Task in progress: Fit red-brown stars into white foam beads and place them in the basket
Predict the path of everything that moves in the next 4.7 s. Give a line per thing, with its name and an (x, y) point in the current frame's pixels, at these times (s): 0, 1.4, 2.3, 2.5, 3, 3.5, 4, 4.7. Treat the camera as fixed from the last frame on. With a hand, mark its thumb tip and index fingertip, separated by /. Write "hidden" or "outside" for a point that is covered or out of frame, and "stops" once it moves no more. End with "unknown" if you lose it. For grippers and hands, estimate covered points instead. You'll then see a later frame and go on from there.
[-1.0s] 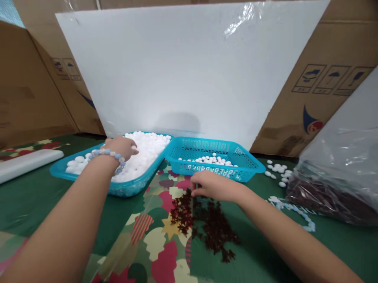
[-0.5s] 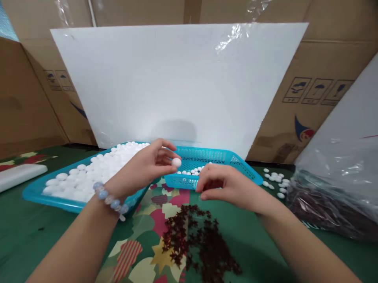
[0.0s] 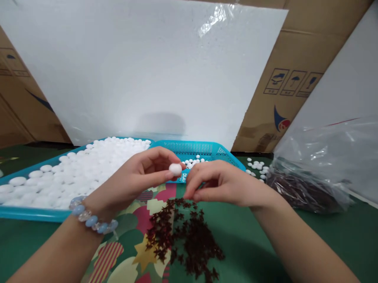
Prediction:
white foam bead: (175, 169) (178, 174) (181, 180) (183, 181) (183, 184) (183, 183) (186, 185) (182, 177)
red-brown star: hidden (188, 171) (191, 179) (192, 182) (193, 188) hidden hidden hidden
left hand: (181, 171)/(183, 168) (182, 178)/(183, 169) (184, 183)/(188, 175) (183, 186)/(191, 180) (185, 189)/(189, 193) (188, 188)/(190, 191) (190, 187)/(194, 188) (191, 191)/(191, 178)
right hand: (190, 198)/(185, 205) (191, 182)/(200, 159) (192, 181)/(203, 168) (194, 180)/(208, 176) (195, 180)/(213, 183) (195, 175)/(208, 190) (202, 181)/(207, 203) (185, 183)/(200, 175)

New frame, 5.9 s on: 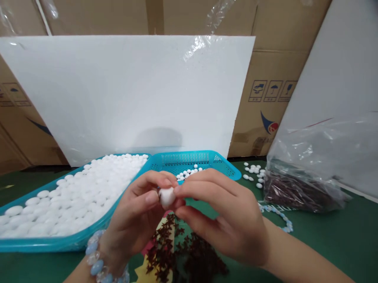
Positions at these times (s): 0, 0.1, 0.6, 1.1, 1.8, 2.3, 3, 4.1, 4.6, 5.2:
white foam bead: (167, 197) (167, 199) (174, 218) (192, 210) (191, 203) (179, 203) (183, 193) (188, 171) (198, 168) hidden
red-brown star: (159, 194) (159, 196) (171, 203) (186, 213) hidden hidden hidden (194, 172) hidden hidden
left hand: (161, 196)/(168, 189) (161, 196)/(166, 192) (173, 210)/(169, 211) (193, 214)/(181, 185) (195, 213)/(180, 200) (187, 213)/(168, 186) (182, 209)/(183, 190) (126, 157)/(122, 164) unknown
right hand: (176, 207)/(168, 200) (175, 209)/(167, 201) (182, 212)/(164, 210) (200, 192)/(185, 203) (199, 186)/(186, 194) (188, 201)/(186, 204) (185, 196)/(193, 193) (188, 169)/(183, 177) (197, 167)/(196, 166) (182, 247)/(180, 243)

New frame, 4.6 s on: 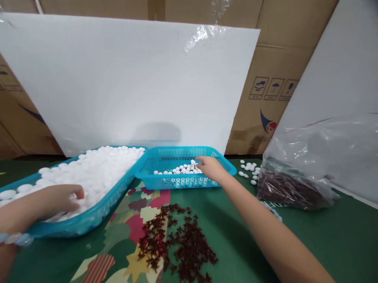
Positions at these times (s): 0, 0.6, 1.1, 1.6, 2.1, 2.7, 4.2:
white foam bead: hidden hidden hidden (136, 157) (166, 172) (171, 175) (168, 183)
red-brown star: hidden hidden hidden hidden hidden (188, 173) (181, 189)
right hand: (192, 161)/(192, 160) (173, 237)/(171, 234) (175, 230)/(172, 228) (180, 191)/(173, 200) (190, 180)/(187, 185) (188, 181)/(183, 172) (181, 193)/(189, 185)

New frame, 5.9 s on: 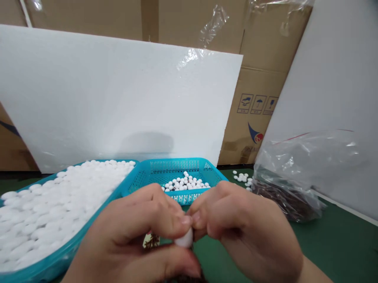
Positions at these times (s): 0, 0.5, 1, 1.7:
white foam bead: (184, 237) (168, 199) (158, 193) (171, 211)
red-brown star: (178, 215) (164, 210) (149, 193) hidden
left hand: (191, 263)/(188, 257) (168, 205)/(167, 180) (157, 189)/(161, 182) (163, 206)/(160, 193)
right hand: (202, 217)/(203, 252) (170, 232)/(180, 198) (166, 218)/(166, 189) (171, 213)/(167, 191)

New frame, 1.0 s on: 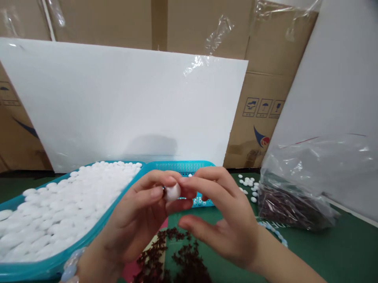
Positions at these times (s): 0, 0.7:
white foam bead: (172, 191) (184, 209)
left hand: (171, 187)/(174, 181) (176, 203)/(173, 192)

